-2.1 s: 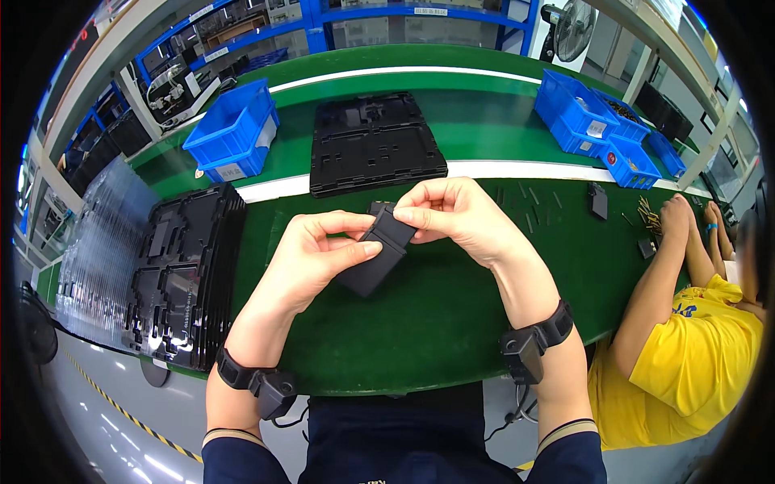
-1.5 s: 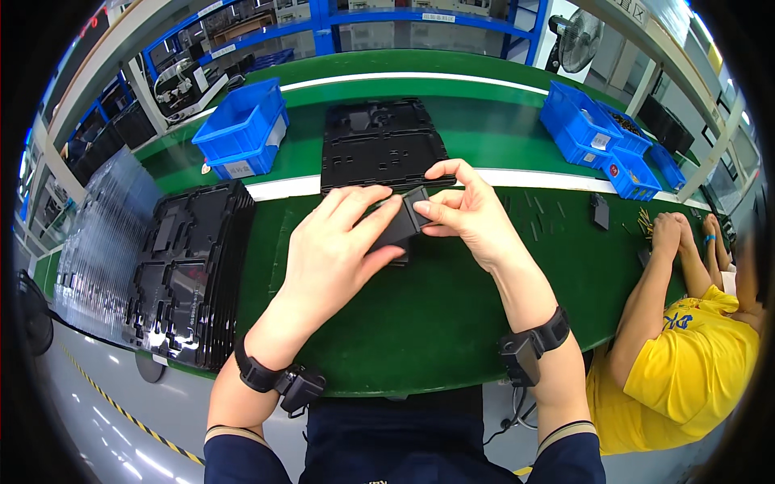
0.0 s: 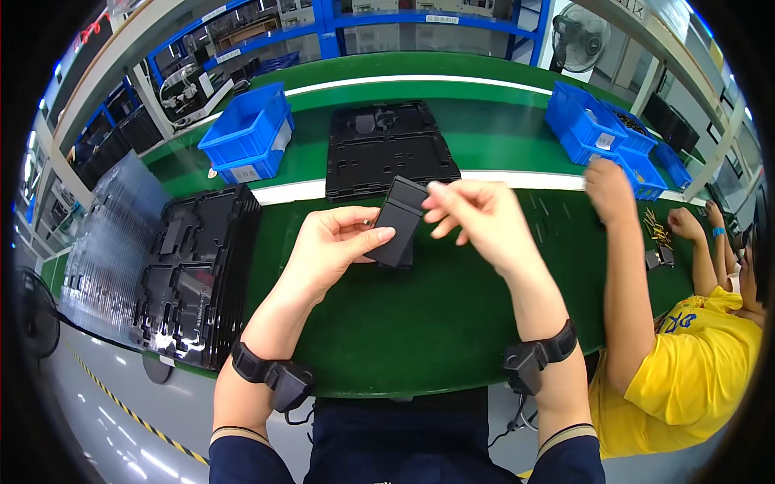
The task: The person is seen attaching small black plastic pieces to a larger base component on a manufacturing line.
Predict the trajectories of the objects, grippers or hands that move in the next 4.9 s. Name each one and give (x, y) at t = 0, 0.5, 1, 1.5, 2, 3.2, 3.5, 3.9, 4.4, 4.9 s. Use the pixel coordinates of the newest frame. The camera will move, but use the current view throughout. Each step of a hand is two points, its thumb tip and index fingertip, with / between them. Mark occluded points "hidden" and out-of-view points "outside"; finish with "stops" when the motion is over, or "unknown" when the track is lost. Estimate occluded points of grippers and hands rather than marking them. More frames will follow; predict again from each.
black rectangular panel: (396, 221) (393, 212) (276, 160) (206, 220) stops
black rectangular panel: (404, 257) (404, 257) (404, 257) (404, 257) (395, 240) (426, 198) (423, 196) (422, 199) (425, 207) (417, 222)
left hand: (391, 231)/(389, 217) (385, 222)/(385, 205) (262, 194)/(256, 174) (203, 214)/(197, 205) (408, 236)/(377, 217) (408, 207)/(402, 195) (406, 208)/(400, 194) (406, 211)/(401, 199) (407, 212)/(400, 207) (407, 226)/(402, 217)
right hand: (436, 187)/(431, 201) (416, 221)/(406, 195) (459, 181)/(453, 173) (481, 200)/(486, 199) (471, 211)/(476, 203) (460, 168)/(452, 167) (456, 169)/(448, 170) (453, 173)/(444, 180) (455, 180)/(444, 186) (445, 206)/(444, 210)

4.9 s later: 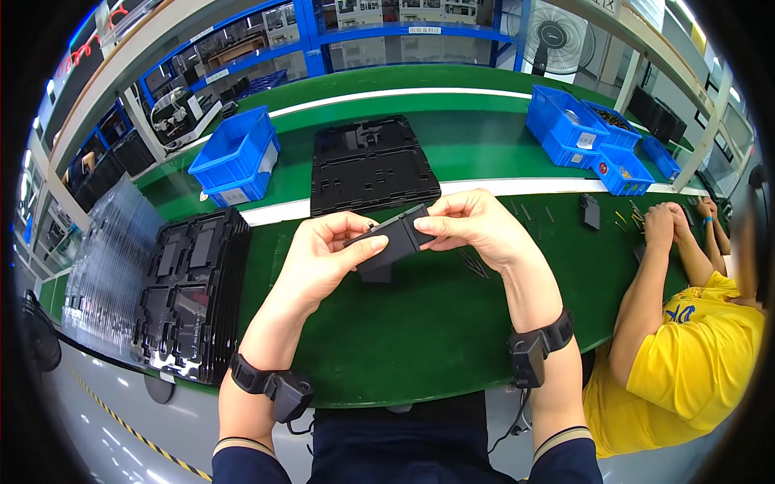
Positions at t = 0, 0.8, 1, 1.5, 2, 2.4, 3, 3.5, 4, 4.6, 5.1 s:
black rectangular panel: (391, 238) (389, 233) (393, 237) (400, 256) (383, 219) (192, 243) (152, 323) stops
black rectangular panel: (377, 272) (377, 272) (377, 272) (377, 272) (377, 272) (377, 272) (377, 272) (377, 272) (375, 255) (378, 245) (381, 256)
left hand: (384, 243)/(380, 234) (395, 257)/(391, 211) (397, 259)/(397, 213) (381, 248)/(385, 237) (376, 232)/(377, 217) (192, 260)/(184, 244) (151, 317)/(133, 292) (166, 289)/(152, 257) (390, 262)/(357, 237) (386, 262)/(368, 227) (383, 261)/(373, 244)
right hand: (420, 221)/(421, 225) (414, 221)/(417, 204) (408, 233)/(410, 214) (416, 255)/(414, 239) (444, 174)/(438, 184) (424, 199)/(425, 211) (414, 215)/(420, 222) (467, 194)/(477, 195) (448, 213)/(449, 209) (412, 231)/(415, 225) (402, 238)/(407, 236)

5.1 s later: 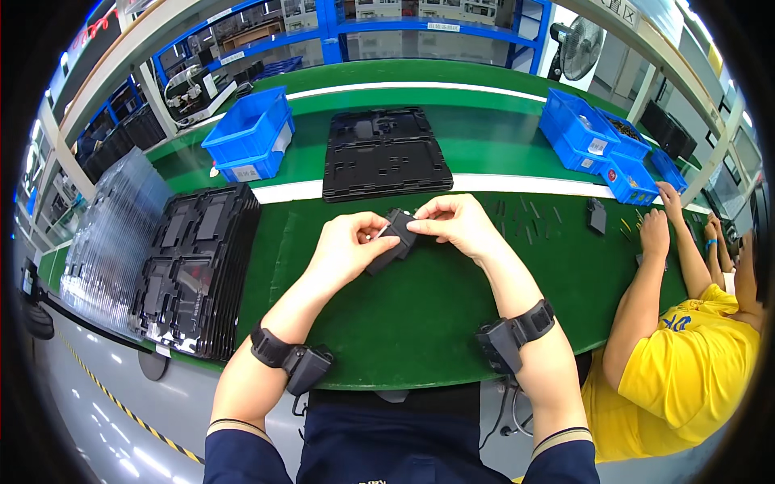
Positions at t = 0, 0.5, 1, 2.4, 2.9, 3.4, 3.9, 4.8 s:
black rectangular panel: (391, 240) (392, 242) (390, 239) (392, 235) (393, 252) (383, 255) (396, 219) (397, 248)
left hand: (392, 246)/(383, 229) (397, 243)/(395, 231) (395, 238)/(393, 224) (394, 234)/(394, 217) (398, 250)/(395, 237) (389, 258)/(389, 241) (392, 249)/(393, 203) (382, 237)/(385, 234)
right hand: (413, 224)/(417, 223) (426, 213)/(420, 215) (423, 212)/(424, 214) (413, 201)/(408, 201) (419, 222)/(417, 227) (409, 238)/(403, 235) (420, 213)/(425, 189) (408, 251)/(412, 234)

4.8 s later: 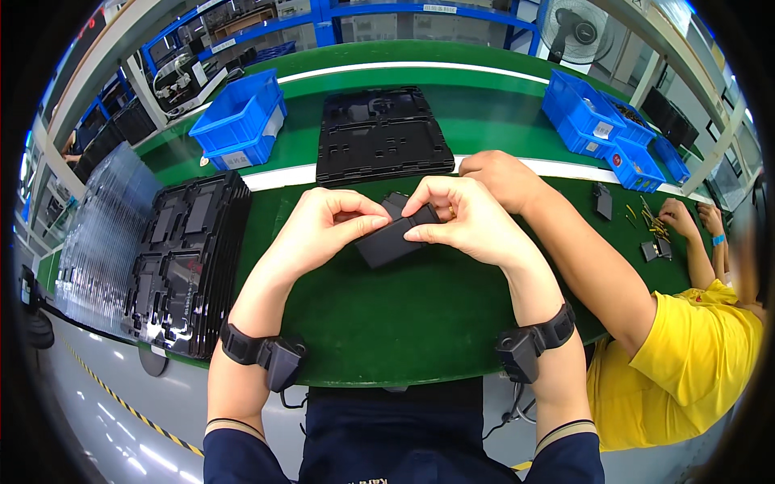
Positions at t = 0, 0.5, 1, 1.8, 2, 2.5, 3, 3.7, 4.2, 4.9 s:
black rectangular panel: (397, 236) (400, 237) (389, 202) (397, 206) (400, 205) (384, 197) (164, 257) (181, 297) (181, 297) hidden
black molded plastic tray: (381, 133) (381, 133) (381, 133) (381, 133) (381, 133) (381, 133) (381, 133) (381, 133) (381, 133) (306, 88)
left hand: (381, 223)/(383, 220) (394, 246)/(395, 228) (384, 208)/(383, 192) (390, 213)/(389, 195) (392, 213)/(389, 195) (374, 204)/(373, 188) (157, 263)/(158, 246) (147, 259)/(143, 224) (342, 142)/(343, 150) (221, 120)/(215, 105)
right hand: (410, 238)/(413, 220) (418, 236)/(406, 203) (406, 193)/(407, 188) (413, 184)/(410, 194) (414, 184)/(410, 193) (406, 209)/(398, 177) (420, 175)/(414, 165) (391, 216)/(385, 205) (415, 162)/(441, 139) (461, 115)/(429, 106)

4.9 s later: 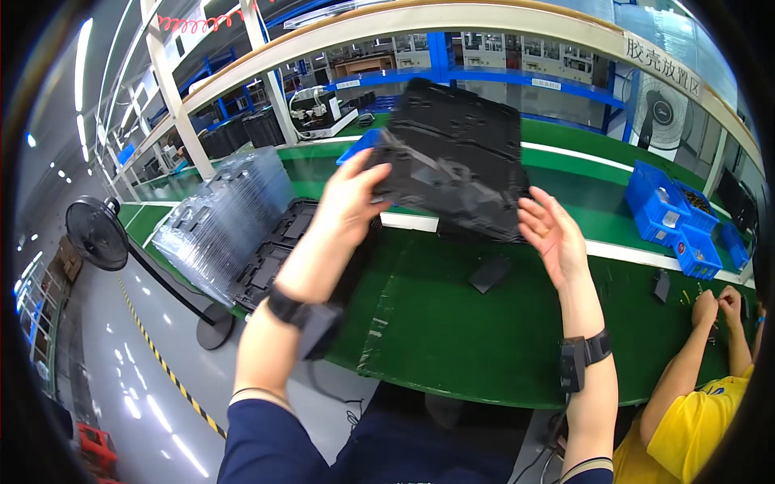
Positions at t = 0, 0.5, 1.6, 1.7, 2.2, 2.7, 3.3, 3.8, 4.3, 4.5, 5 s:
black molded plastic tray: (451, 160) (299, 259) (306, 255) (307, 254) (304, 257) (299, 258) (309, 254) (308, 255) (310, 253) (311, 256) (276, 202)
left hand: (385, 165)/(375, 150) (227, 262)/(232, 256) (253, 281)/(238, 266) (252, 281)/(238, 266) (249, 282)/(236, 267) (242, 275)/(231, 256) (329, 282)/(330, 249) (326, 274)/(327, 241) (325, 302)/(297, 293) (321, 301)/(298, 286) (254, 220)/(248, 224)
right hand: (556, 202)/(534, 192) (320, 326)/(315, 283) (334, 313)/(325, 283) (335, 313)/(325, 282) unknown

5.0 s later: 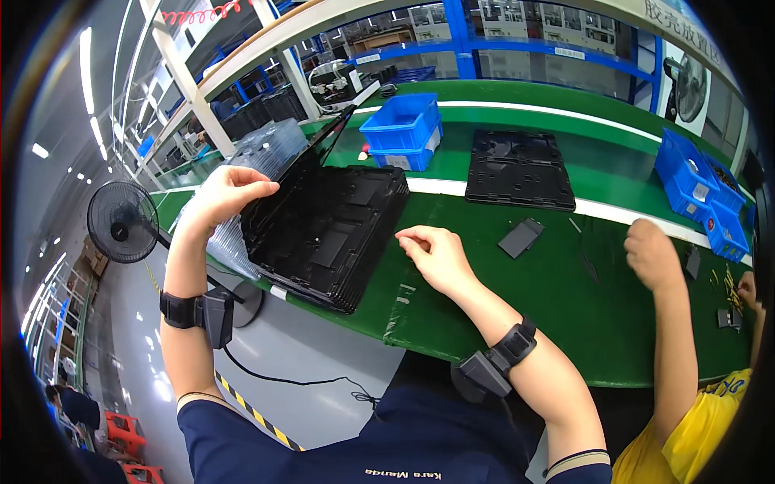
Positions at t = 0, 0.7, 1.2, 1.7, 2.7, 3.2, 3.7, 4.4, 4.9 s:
black molded plastic tray: (297, 169) (297, 176) (296, 172) (297, 177) (308, 179) (303, 179) (302, 181) (329, 221) (336, 219)
left hand: (274, 188)/(268, 193) (275, 200)/(270, 203) (270, 197)/(266, 200) (282, 198)/(276, 201) (293, 208)/(284, 208) (286, 207)/(279, 208) (288, 209)/(281, 206) (348, 264)/(336, 246) (350, 269)/(335, 243)
right hand: (404, 239)/(400, 233) (381, 194)/(378, 181) (370, 197)/(367, 179) (359, 205)/(361, 185) (335, 259)/(329, 239) (318, 248)/(314, 232) (306, 247)/(307, 229) (445, 202)/(439, 197) (477, 188)/(473, 182)

